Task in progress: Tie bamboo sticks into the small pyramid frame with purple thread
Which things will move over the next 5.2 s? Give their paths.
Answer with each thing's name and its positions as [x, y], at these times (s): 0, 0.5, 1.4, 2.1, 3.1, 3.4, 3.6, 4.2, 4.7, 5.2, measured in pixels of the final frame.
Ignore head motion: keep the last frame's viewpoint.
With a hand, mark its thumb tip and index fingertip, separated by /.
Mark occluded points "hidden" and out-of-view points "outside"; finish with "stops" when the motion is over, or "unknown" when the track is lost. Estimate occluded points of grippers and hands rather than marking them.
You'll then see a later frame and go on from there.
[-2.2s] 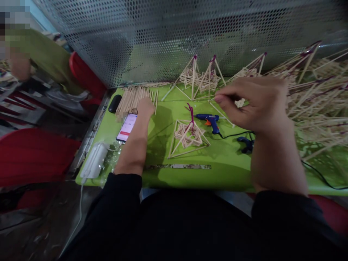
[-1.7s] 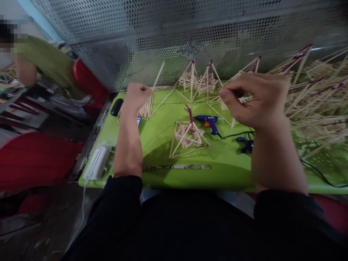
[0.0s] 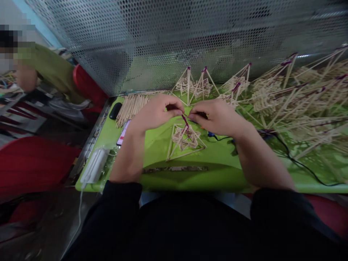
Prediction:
small bamboo pyramid frame with purple thread: [185, 138] [186, 137] [188, 137] [188, 137] [187, 137] [186, 137] [188, 136] [187, 128] [189, 126] [191, 128]
single bamboo stick: [191, 120] [194, 116] [196, 117] [197, 116] [193, 119] [192, 118] [195, 116] [205, 106] [213, 98] [209, 111]
left hand: [182, 112]/[183, 114] [185, 119]/[182, 122] [185, 120]/[185, 123] [187, 117]/[189, 120] [174, 111]/[179, 110] [186, 121]/[186, 124] [194, 123]/[195, 121] [197, 109]/[194, 109] [194, 105]/[198, 98] [186, 105]/[196, 103]
right hand: [191, 116]/[195, 121] [194, 118]/[200, 121] [209, 121]/[202, 122] [211, 116]/[206, 123] [195, 120]/[185, 119] [194, 119]/[193, 122] [197, 116]/[197, 120] [200, 106]/[197, 109] [193, 101]/[199, 109] [196, 105]/[192, 109]

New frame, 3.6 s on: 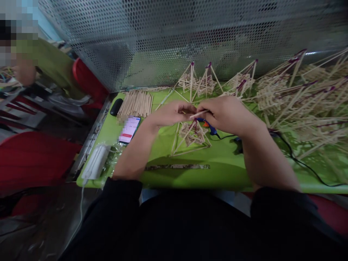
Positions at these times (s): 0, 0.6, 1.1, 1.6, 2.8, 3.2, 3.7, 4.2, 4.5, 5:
small bamboo pyramid frame with purple thread: [191, 134] [190, 125] [193, 124] [195, 125] [190, 128] [191, 129] [187, 128] [183, 128] [185, 131] [188, 130]
single bamboo stick: [198, 114] [209, 103] [219, 95] [214, 109] [220, 96] [209, 107] [200, 120] [200, 101] [205, 106] [205, 122]
left hand: [197, 121]/[199, 119] [201, 106]/[198, 106] [198, 101]/[203, 94] [190, 102]/[201, 100] [198, 103]/[197, 103] [195, 101]/[195, 104] [198, 102]/[194, 105] [193, 98]/[185, 101] [198, 100]/[189, 104] [201, 105]/[194, 107]
right hand: [201, 113]/[201, 118] [204, 103]/[201, 106] [198, 97]/[203, 106] [200, 102]/[196, 105] [196, 103]/[202, 111] [197, 108]/[198, 110] [195, 108]/[199, 112] [204, 101]/[204, 105] [195, 111]/[194, 99] [197, 111]/[194, 106]

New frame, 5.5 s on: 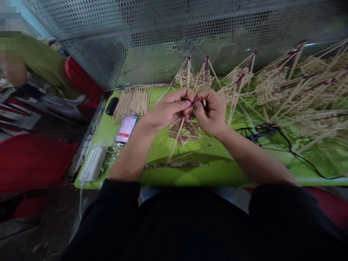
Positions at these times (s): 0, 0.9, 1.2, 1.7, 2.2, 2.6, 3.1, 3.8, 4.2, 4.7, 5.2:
single bamboo stick: [203, 104] [196, 109] [194, 110] [193, 105] [190, 108] [190, 105] [190, 105] [188, 104] [188, 106] [194, 107] [188, 106]
left hand: [194, 103]/[189, 104] [188, 108]/[187, 107] [185, 109]/[183, 108] [186, 107]/[181, 105] [187, 109]/[183, 108] [187, 108]/[184, 107] [185, 107]/[185, 106] [185, 107]/[185, 104] [183, 107]/[186, 105] [183, 107]/[187, 106] [183, 109]/[189, 104]
right hand: [196, 104]/[194, 104] [188, 112]/[185, 109] [187, 109]/[184, 104] [194, 107]/[192, 104] [191, 109]/[191, 109] [189, 108]/[191, 107] [190, 105]/[192, 106] [190, 102]/[194, 108] [190, 104]/[193, 111] [194, 110]/[190, 109] [194, 108]/[192, 111]

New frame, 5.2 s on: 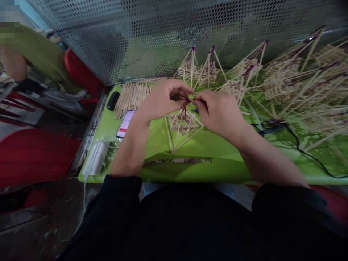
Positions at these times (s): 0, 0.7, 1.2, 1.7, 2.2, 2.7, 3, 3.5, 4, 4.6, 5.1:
single bamboo stick: [191, 100] [189, 99] [190, 98] [191, 95] [211, 79] [199, 90] [201, 88] [197, 94] [201, 94] [195, 98] [195, 99]
left hand: [186, 103]/[193, 98] [189, 105]/[192, 102] [192, 110]/[192, 99] [196, 111]/[189, 100] [191, 106]/[187, 103] [185, 96]/[189, 91] [184, 94]/[188, 90] [182, 118]/[185, 111] [184, 111]/[189, 108] [120, 134]/[119, 131] [131, 146]/[128, 137]
right hand: [198, 103]/[195, 105] [199, 103]/[194, 105] [200, 100]/[195, 104] [200, 98]/[199, 102] [223, 82]/[220, 83] [199, 92]/[204, 95] [182, 102]/[191, 100] [185, 105]/[190, 108] [189, 106]/[194, 108] [190, 107]/[194, 111] [190, 107]/[195, 111]

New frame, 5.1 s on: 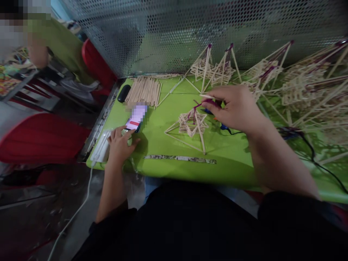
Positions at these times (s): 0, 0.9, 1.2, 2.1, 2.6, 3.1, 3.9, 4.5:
single bamboo stick: [207, 96] [212, 89] [212, 93] [211, 90] [205, 96] [200, 99] [193, 103] [196, 102]
left hand: [137, 138]/[135, 130] [199, 111]/[197, 110] [195, 114]/[196, 113] [196, 111]/[196, 112] [196, 110]/[196, 113] [192, 109]/[193, 106] [187, 108]/[190, 107] [185, 111]/[193, 109]
right hand: [201, 105]/[205, 109] [193, 103]/[195, 103] [191, 108]/[193, 107] [191, 103]/[197, 105] [196, 103]/[197, 107] [187, 105]/[196, 111] [193, 106]/[194, 110] [191, 109]/[202, 113]

